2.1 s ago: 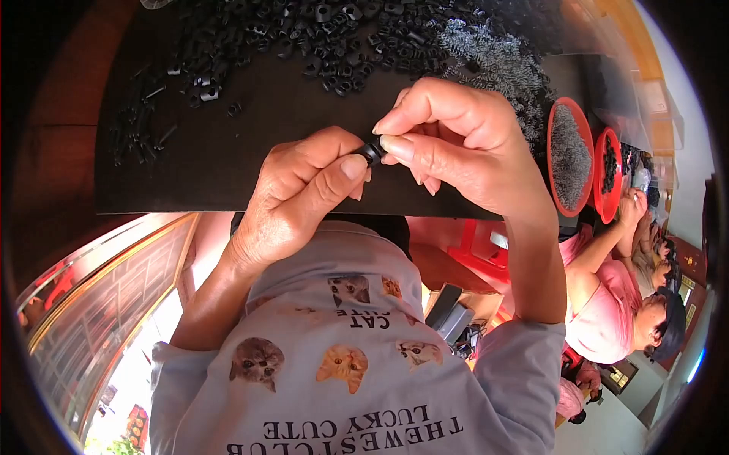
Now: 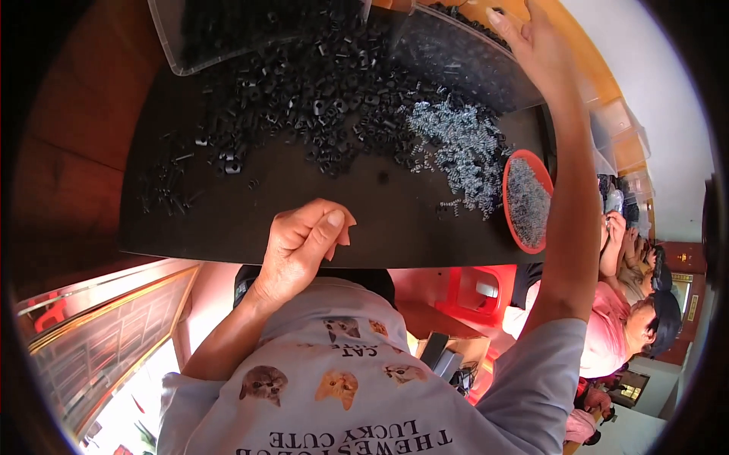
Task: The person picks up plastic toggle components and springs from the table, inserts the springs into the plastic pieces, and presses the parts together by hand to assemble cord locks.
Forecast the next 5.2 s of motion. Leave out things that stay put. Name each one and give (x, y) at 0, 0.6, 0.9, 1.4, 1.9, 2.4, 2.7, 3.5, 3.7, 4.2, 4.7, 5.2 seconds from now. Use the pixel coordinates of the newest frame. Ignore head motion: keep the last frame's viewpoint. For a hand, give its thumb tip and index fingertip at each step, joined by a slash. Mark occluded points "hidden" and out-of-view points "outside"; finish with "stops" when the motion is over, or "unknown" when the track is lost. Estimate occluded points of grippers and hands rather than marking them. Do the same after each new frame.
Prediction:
pile of black plastic toggle parts: (305, 102) (305, 102) (305, 102) (305, 102) (317, 112) (320, 138) (319, 120) (325, 133) (322, 143) (321, 84) (328, 74) (327, 80)
left hand: (338, 211)/(351, 225) (355, 222)/(357, 225) (299, 206)/(309, 192) (180, 101)/(190, 76) (233, 97)/(244, 68) (262, 78)/(276, 63) (250, 65)/(261, 48) (279, 102)/(298, 80) (235, 85)/(251, 67) (173, 166)/(183, 154) (250, 234)/(247, 232) (252, 226)/(250, 230)
right hand: (503, 17)/(522, 27) (400, 172)/(403, 161) (403, 203)/(404, 196) (404, 209)/(406, 203) (405, 207)/(408, 203) (408, 206)/(411, 202) (409, 203)/(411, 198) (405, 209)/(407, 202) (366, 212)/(373, 192) (264, 150)/(263, 123) (259, 126)/(255, 118) (249, 110)/(250, 107)

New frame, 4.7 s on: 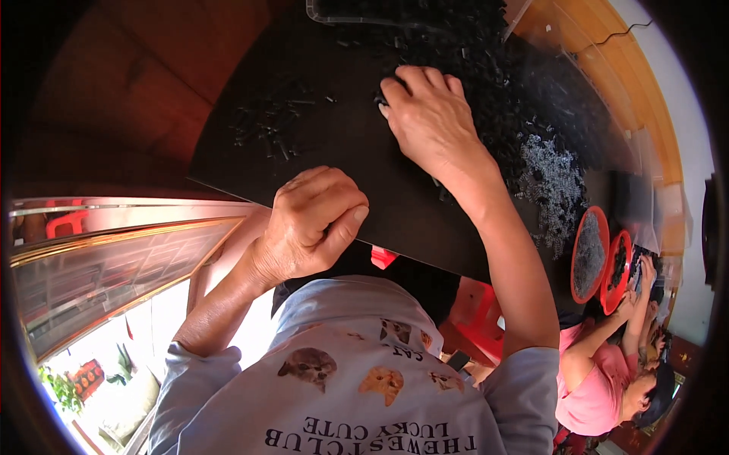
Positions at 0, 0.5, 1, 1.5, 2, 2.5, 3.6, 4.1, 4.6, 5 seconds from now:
pile of black plastic toggle parts: (473, 80) (469, 84) (439, 124) (451, 105) (437, 89) (472, 83) (440, 109) stops
black cord lock body: hidden hidden hidden hidden hidden hidden hidden (425, 146) (440, 211) (430, 218)
right hand: (390, 103)/(387, 92) (382, 82)/(382, 80) (469, 87)/(458, 64) (442, 174)/(471, 145) (424, 148)/(439, 115) (385, 107)/(386, 82) (460, 153)/(459, 145) (435, 158)/(435, 146) (447, 218)/(449, 202) (493, 228)/(499, 207)

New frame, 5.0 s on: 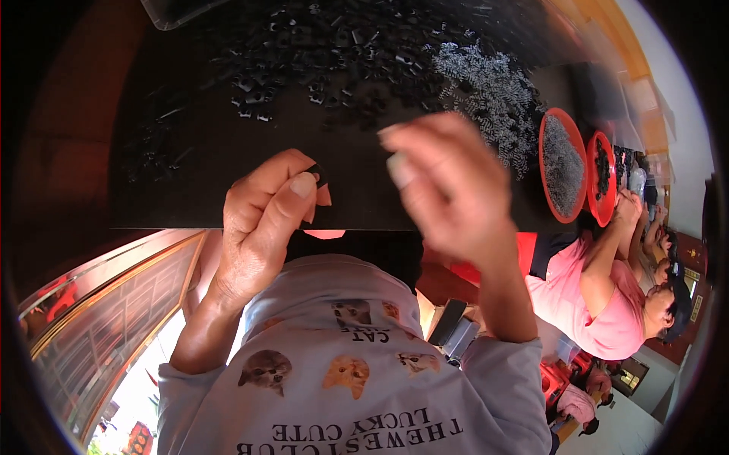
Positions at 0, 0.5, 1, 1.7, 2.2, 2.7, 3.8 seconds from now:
black cord lock body: (317, 175) (345, 176) (347, 181) (349, 179) (345, 179) (354, 180) (341, 176)
small metal spring: hidden hidden (436, 136) (365, 167) (347, 174) (360, 177) (347, 172)
left hand: (304, 175)/(323, 183) (339, 181)/(338, 197) (346, 185)/(343, 195) (350, 185)/(353, 190) (345, 181)/(346, 188) (348, 187)/(347, 195) (336, 183)/(338, 195)
right hand: (408, 161)/(400, 132) (479, 122)/(479, 117) (440, 147)/(435, 129) (366, 151)/(363, 154) (364, 178)/(343, 144) (364, 106)/(354, 97) (361, 127)/(366, 116)

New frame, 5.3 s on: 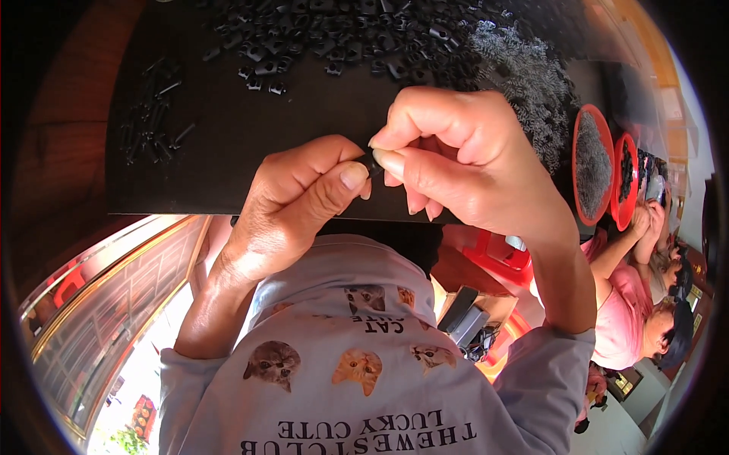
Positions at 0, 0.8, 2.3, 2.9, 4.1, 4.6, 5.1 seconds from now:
black cord lock body: (366, 164) (359, 146) hidden hidden hidden hidden hidden
black cord lock plunger: (375, 157) (364, 138) hidden hidden hidden hidden hidden
black cord lock body: hidden hidden hidden (402, 69) (376, 147) (376, 154) (367, 163)
small metal spring: hidden hidden hidden hidden hidden (456, 116) (412, 137)
left hand: (367, 171)/(368, 179) (359, 153)/(367, 172) (358, 158)/(373, 174) (364, 156)/(383, 169) (376, 147)/(367, 171) (372, 158)/(370, 168) (363, 165)/(363, 177)
right hand: (388, 158)/(385, 164) (368, 142)/(369, 141) (488, 19)/(488, 18) (414, 79)/(417, 62) (505, 101)/(509, 98) (467, 133)/(452, 102) (415, 150)/(391, 127)

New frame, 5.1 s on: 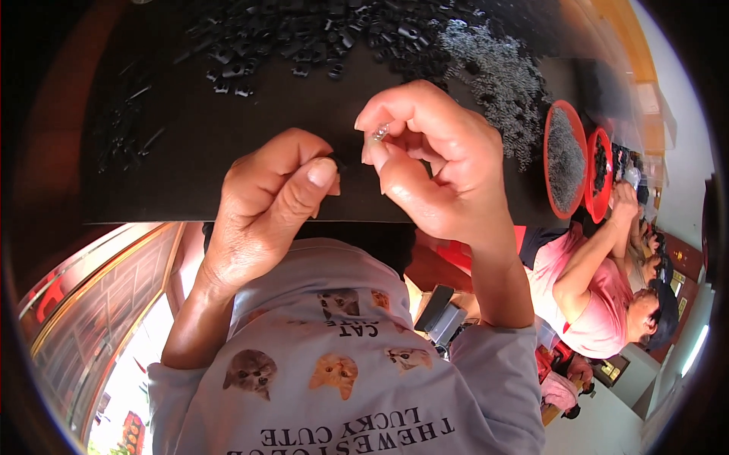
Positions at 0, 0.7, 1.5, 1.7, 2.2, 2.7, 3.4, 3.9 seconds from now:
black cord lock body: (336, 160) (316, 170) (321, 154) (328, 155) (331, 156) (338, 158) (342, 150) (340, 150)
small metal spring: (380, 133) (307, 155) (327, 153) (336, 151) (338, 154) hidden hidden hidden
black cord lock plunger: hidden hidden (388, 102) (390, 98) (375, 116) (353, 146) (354, 138) (346, 139)
left hand: (332, 163)/(332, 176) (311, 175)/(320, 191) (311, 157)/(325, 164) (317, 155)/(330, 163) (317, 158)/(330, 165) (323, 156)/(334, 170) (330, 148)/(340, 167) (324, 147)/(341, 164)
right hand: (384, 146)/(359, 123) (313, 156)/(313, 165) (405, 110)/(405, 96) (397, 109)/(399, 94) (388, 119)/(376, 106) (368, 139)/(364, 131) (368, 129)/(362, 129) (362, 134)/(356, 133)

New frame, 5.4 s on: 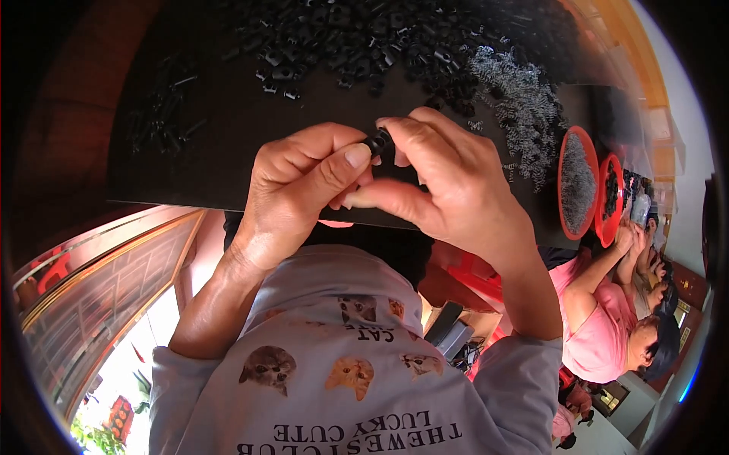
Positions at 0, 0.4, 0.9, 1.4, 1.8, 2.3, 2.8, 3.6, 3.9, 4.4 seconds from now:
black cord lock body: (375, 144) (387, 157) outside hidden hidden hidden hidden hidden hidden hidden
black cord lock plunger: (383, 135) (391, 145) outside hidden hidden hidden hidden hidden hidden hidden
black cord lock body: hidden hidden hidden hidden (391, 66) (391, 85) (394, 166) (392, 173) (391, 176) (381, 174)
small metal spring: hidden hidden hidden hidden hidden hidden hidden (500, 112) (500, 116) (397, 167)
left hand: (358, 146)/(370, 161) (347, 141)/(374, 158) (345, 143)/(365, 164) (361, 153)/(373, 174) (365, 166)/(373, 182) (371, 172)/(380, 187) (384, 170)/(388, 160) (395, 179)/(373, 200) (391, 179)/(375, 196) (377, 178)/(373, 190)
right hand: (361, 180)/(391, 136) (377, 172)/(408, 146) (559, 7)/(576, 3) (450, 44)/(449, 38) (405, 75)/(398, 60) (406, 98)/(404, 81) (401, 173)/(398, 150) (509, 116)/(508, 110) (507, 129)/(507, 120) (427, 178)/(414, 162)

